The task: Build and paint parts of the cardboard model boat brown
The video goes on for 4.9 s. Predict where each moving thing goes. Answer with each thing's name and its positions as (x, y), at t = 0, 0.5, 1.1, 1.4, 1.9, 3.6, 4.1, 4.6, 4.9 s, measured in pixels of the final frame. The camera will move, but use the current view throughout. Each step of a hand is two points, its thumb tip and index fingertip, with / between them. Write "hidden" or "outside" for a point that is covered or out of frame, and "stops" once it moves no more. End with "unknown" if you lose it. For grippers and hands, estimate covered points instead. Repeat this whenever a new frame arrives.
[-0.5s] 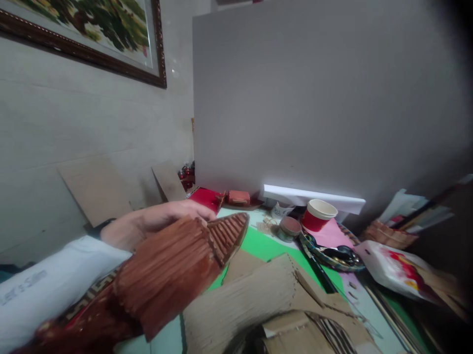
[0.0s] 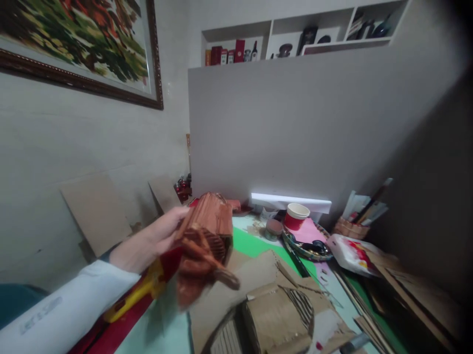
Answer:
brown painted cardboard boat: (216, 293) outside outside outside outside (158, 310) (149, 289) (151, 285) (172, 280)

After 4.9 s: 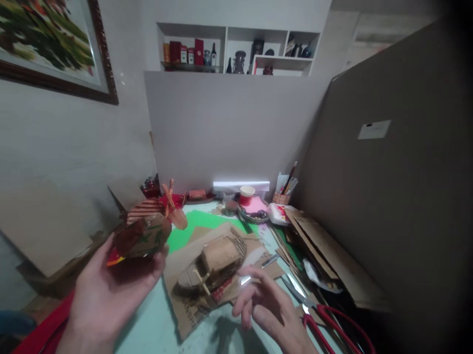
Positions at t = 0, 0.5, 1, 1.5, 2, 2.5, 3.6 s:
brown painted cardboard boat: (143, 232) (156, 227) (154, 230) (152, 235) (154, 233) (153, 234) (171, 246)
left hand: (125, 238)/(139, 226) (136, 237)/(149, 228) (132, 240)/(145, 232) (130, 240)/(140, 230) (126, 240)/(137, 231) (126, 240)/(138, 229) (133, 244)/(152, 226)
right hand: (256, 304)/(239, 275) (263, 271)/(256, 271) (242, 279)/(240, 291) (234, 277)/(230, 283) (238, 284)/(236, 282) (217, 256)/(215, 254) (208, 283)/(205, 251)

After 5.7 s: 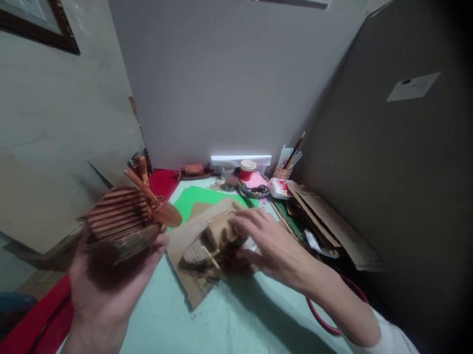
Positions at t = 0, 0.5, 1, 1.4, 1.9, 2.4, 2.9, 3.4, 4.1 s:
brown painted cardboard boat: (124, 223) (126, 223) (121, 230) (114, 234) (115, 241) (117, 227) (118, 224) (158, 228) (207, 233)
unpainted cardboard boat: (217, 240) (213, 241) (204, 219) (186, 193) (186, 197) (190, 196) stops
left hand: (101, 222)/(126, 203) (95, 223)/(116, 204) (91, 231)/(104, 210) (85, 235)/(86, 215) (86, 232)/(92, 212) (85, 235)/(101, 208) (87, 221)/(107, 205) unknown
right hand: (247, 247)/(230, 226) (240, 240)/(208, 219) (228, 220)/(196, 198) (188, 194)/(179, 184) (188, 198)/(182, 189) (199, 199)/(197, 190) (188, 241)/(191, 232) (229, 331)/(234, 324) (236, 263)/(243, 205)

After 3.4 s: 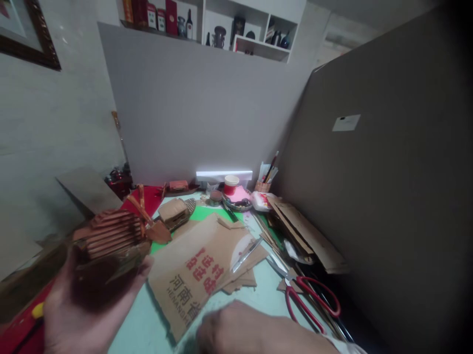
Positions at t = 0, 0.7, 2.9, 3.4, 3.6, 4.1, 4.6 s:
brown painted cardboard boat: (140, 251) (191, 252) (191, 247) stops
small jar of brown paint: (216, 198) (216, 198) (216, 193) (216, 189) (228, 181) (265, 255) (254, 286)
right hand: outside/(218, 346) (219, 279)/(225, 221) (211, 198)/(212, 192) (215, 193)/(215, 187) (226, 187)/(228, 181) (265, 266)/(268, 255) (252, 303)/(253, 280)

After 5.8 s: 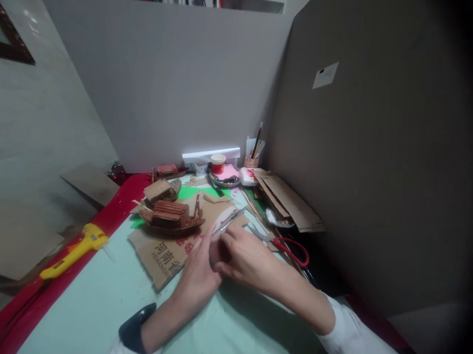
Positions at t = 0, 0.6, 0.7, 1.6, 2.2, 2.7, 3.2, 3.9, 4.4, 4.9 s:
left hand: (218, 266)/(214, 225) (222, 267)/(213, 227) (223, 267)/(213, 227) (222, 266)/(212, 228) (227, 272)/(215, 230) (223, 271)/(211, 226) (219, 275)/(210, 226) (224, 270)/(212, 225) stops
right hand: (217, 265)/(224, 252) (219, 265)/(223, 256) (218, 267)/(221, 256) (212, 265)/(222, 251) (228, 268)/(217, 255) (215, 264)/(223, 255) (218, 265)/(220, 252) (220, 267)/(215, 258) (225, 268)/(221, 259) (234, 253)/(219, 266)

